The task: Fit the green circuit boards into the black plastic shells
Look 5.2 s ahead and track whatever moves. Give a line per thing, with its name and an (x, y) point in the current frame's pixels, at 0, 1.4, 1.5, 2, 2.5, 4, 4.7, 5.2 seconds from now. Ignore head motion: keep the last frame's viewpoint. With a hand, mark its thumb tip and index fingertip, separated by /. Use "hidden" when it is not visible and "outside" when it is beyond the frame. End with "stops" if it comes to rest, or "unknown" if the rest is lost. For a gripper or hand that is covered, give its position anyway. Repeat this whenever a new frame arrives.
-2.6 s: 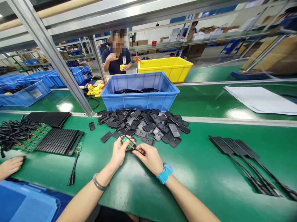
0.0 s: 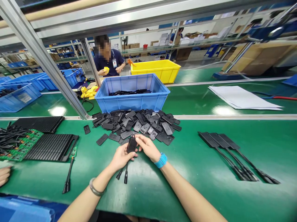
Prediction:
black plastic shell cover: (132, 145) (201, 140) stops
green circuit board with black cables: (74, 152) (111, 147) (118, 148) (128, 140) (135, 133) (127, 142) (126, 144) (126, 145)
black plastic shell with loop: hidden hidden hidden hidden (100, 123) (126, 142) stops
left hand: (138, 153)/(136, 145) (100, 155)/(104, 150) (99, 145)/(101, 140) (97, 131)/(97, 130) (105, 123)/(105, 122) (128, 143)/(128, 135) (128, 141)/(126, 138) (129, 143)/(127, 139)
right hand: (134, 139)/(134, 140) (125, 166)/(119, 150) (126, 155)/(119, 147) (136, 144)/(133, 142) (139, 142)/(136, 136) (134, 146)/(138, 147) (130, 151)/(134, 157) (130, 151)/(135, 158)

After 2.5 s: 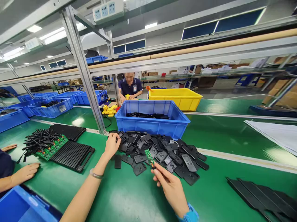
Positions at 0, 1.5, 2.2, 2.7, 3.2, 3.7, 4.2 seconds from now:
green circuit board with black cables: (149, 157) (141, 165) (139, 167) (140, 168) (137, 162) (142, 165) (148, 170)
black plastic shell with loop: (116, 139) (140, 166) (138, 167) (138, 167) (136, 164) (142, 165) (147, 171)
black plastic shell cover: hidden hidden hidden hidden (160, 167) (159, 167) (151, 177)
left hand: (120, 140)/(120, 139) (141, 166)/(141, 157) (141, 165)/(139, 161) (142, 166)/(140, 163) (140, 164)/(140, 162) (148, 175)/(145, 165) (154, 193)/(153, 176)
right hand: (154, 169)/(150, 162) (148, 172)/(151, 174) (143, 177)/(146, 186) (142, 177)/(147, 188) (158, 173)/(157, 167) (163, 166)/(160, 168) (153, 169)/(153, 170)

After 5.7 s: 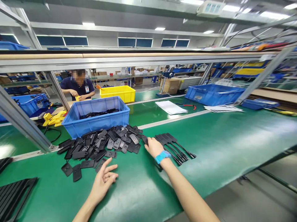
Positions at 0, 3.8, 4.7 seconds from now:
left hand: (114, 174)/(111, 159) (30, 212)/(37, 207) (54, 192)/(66, 184)
right hand: (146, 145)/(146, 142) (82, 171)/(78, 173) (74, 171)/(76, 176)

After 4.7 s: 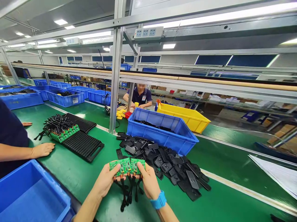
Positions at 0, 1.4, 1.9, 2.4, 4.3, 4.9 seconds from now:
panel of green circuit boards with cables: (127, 166) (125, 160) (129, 156) (138, 160) (109, 156) (109, 156)
panel of green circuit boards with cables: hidden hidden hidden hidden (110, 126) (156, 174)
left hand: (123, 163)/(125, 164) (127, 158)/(123, 161) (126, 160)/(126, 162) (131, 163)/(132, 155) (100, 130)/(100, 133) (150, 165)/(149, 168)

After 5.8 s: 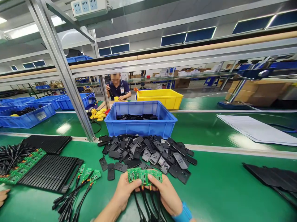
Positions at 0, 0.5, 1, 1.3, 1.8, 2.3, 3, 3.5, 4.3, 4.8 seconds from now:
panel of green circuit boards with cables: (145, 176) (143, 178) (146, 178) (146, 181) (147, 182) (143, 176) (90, 174) stops
green circuit board with black cables: hidden hidden hidden hidden hidden hidden (142, 174) (144, 172) (138, 177) (136, 181)
black plastic shell with loop: hidden hidden hidden hidden hidden hidden hidden (113, 148) (136, 177) (135, 180)
left hand: (142, 180)/(141, 175) (145, 178)/(144, 181) (139, 177)/(144, 177) (146, 186)/(148, 183) (146, 185)/(145, 188) (149, 188)/(141, 174) (87, 185)/(86, 165) (118, 157)/(119, 147) (140, 183)/(138, 167) (138, 176)/(137, 172)
right hand: (148, 172)/(144, 173) (145, 175)/(143, 172) (144, 181)/(148, 172) (142, 182)/(143, 171) (144, 178)/(144, 176) (144, 180)/(142, 168) (148, 181)/(146, 176) (152, 180)/(149, 171) (148, 187)/(142, 177) (142, 190)/(144, 187)

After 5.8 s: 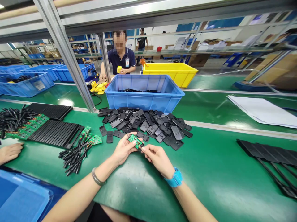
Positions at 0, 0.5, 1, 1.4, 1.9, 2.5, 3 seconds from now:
green circuit board with black cables: (135, 142) (133, 143) (132, 143) (132, 142) (129, 138) (127, 134) (135, 140)
black plastic shell with loop: (135, 141) (132, 142) (132, 143) (130, 142) (129, 138) (127, 134) (135, 138)

